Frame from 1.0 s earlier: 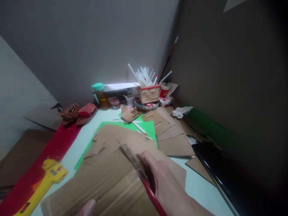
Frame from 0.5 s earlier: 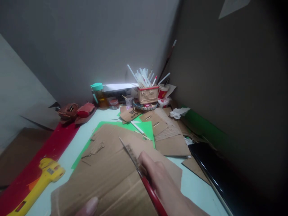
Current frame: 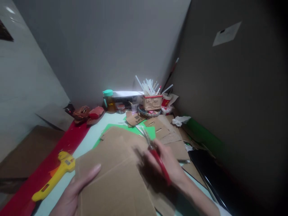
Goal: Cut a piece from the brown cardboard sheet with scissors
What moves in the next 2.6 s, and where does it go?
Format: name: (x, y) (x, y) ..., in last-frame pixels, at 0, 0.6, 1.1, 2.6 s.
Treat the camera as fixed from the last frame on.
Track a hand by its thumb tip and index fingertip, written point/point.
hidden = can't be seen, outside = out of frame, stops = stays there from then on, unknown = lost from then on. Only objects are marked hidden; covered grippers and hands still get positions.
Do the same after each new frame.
red-handled scissors: (153, 150) (160, 140) (176, 132) (162, 163)
rectangular brown cardboard piece: (112, 186) (98, 200) (106, 196) (80, 160)
left hand: (98, 167)/(99, 165) (97, 158)/(98, 142) (114, 160)/(119, 142) (129, 188)/(124, 158)
right hand: (141, 153)/(148, 155) (150, 145)/(153, 145) (166, 125)/(159, 125) (154, 145)/(147, 147)

